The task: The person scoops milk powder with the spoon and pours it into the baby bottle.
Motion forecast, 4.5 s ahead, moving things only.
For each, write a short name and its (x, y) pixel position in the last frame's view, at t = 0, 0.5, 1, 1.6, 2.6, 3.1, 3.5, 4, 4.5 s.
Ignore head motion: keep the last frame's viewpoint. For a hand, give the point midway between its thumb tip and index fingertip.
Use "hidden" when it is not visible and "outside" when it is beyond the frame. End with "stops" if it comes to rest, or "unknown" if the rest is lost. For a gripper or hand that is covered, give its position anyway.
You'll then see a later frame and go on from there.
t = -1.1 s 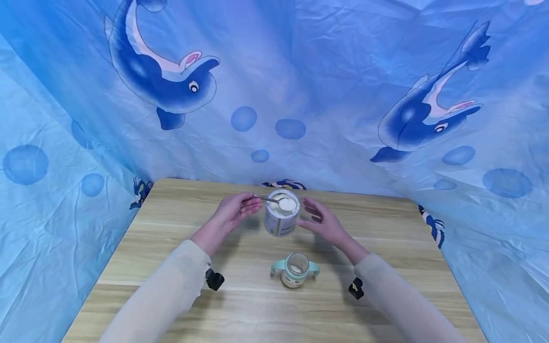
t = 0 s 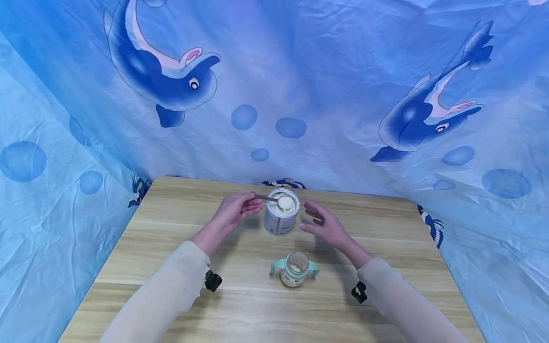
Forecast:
metal spoon: (273, 199) (274, 200) (274, 202) (276, 202) (275, 201) (273, 199) (273, 197) (271, 197) (276, 211)
left hand: (251, 196) (252, 195) (254, 194) (256, 193) (252, 190) (251, 188) (250, 185) (247, 185) (251, 197)
right hand: (299, 214) (298, 215) (295, 214) (292, 216) (291, 213) (287, 211) (291, 210) (299, 213) (305, 232)

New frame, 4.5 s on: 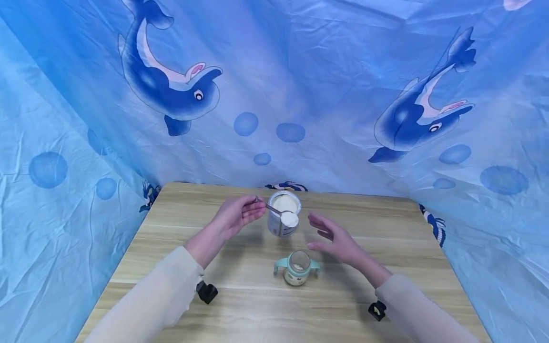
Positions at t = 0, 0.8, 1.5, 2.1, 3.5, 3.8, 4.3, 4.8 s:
metal spoon: (277, 212) (283, 234) (286, 245) (288, 249) stops
left hand: (253, 198) (260, 222) (263, 234) (266, 238) (272, 241) (273, 241) (275, 244) (274, 246)
right hand: (305, 231) (305, 262) (296, 266) stops

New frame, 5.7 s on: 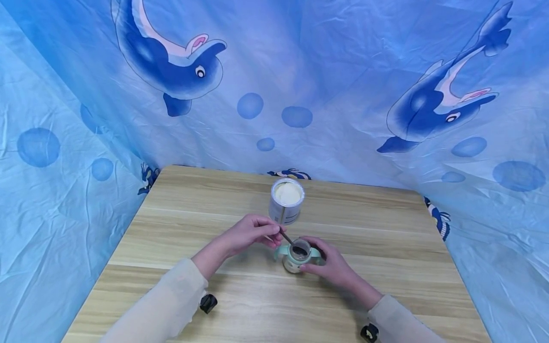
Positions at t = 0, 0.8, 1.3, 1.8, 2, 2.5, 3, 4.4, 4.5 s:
metal spoon: (291, 242) (291, 234) (291, 222) (283, 198) (279, 190) (273, 184) (273, 183) (283, 188) (283, 188)
left hand: (276, 233) (274, 217) (271, 204) (263, 180) (260, 174) (255, 171) (260, 174) (268, 184) (268, 185)
right hand: (295, 255) (296, 255) (296, 256) (311, 237) (312, 225) (301, 208) (293, 201) stops

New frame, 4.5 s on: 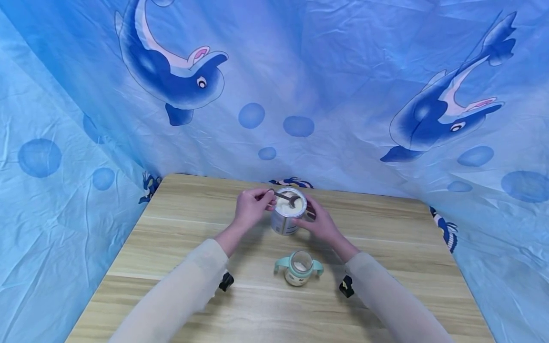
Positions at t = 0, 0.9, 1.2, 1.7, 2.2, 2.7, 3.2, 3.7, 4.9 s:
left hand: (269, 194) (266, 198) (263, 196) (258, 196) (256, 196) (258, 195) (255, 194) (254, 197) (256, 192)

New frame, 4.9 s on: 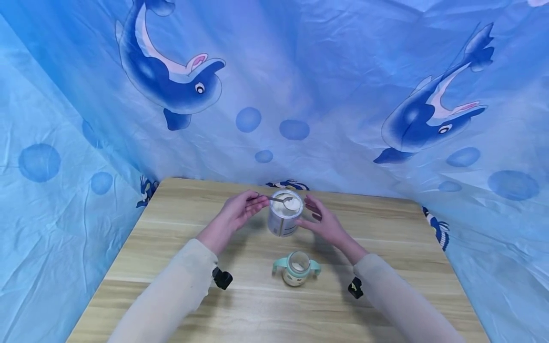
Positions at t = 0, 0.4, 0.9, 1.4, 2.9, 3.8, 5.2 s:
metal spoon: (279, 200) (279, 200) (283, 204) (290, 209) (287, 245) (290, 247) (292, 250)
left hand: (254, 194) (254, 192) (259, 194) (266, 198) (265, 233) (275, 234) (277, 238)
right hand: (298, 209) (303, 212) (306, 221) (310, 233) (300, 263) (297, 262) (291, 263)

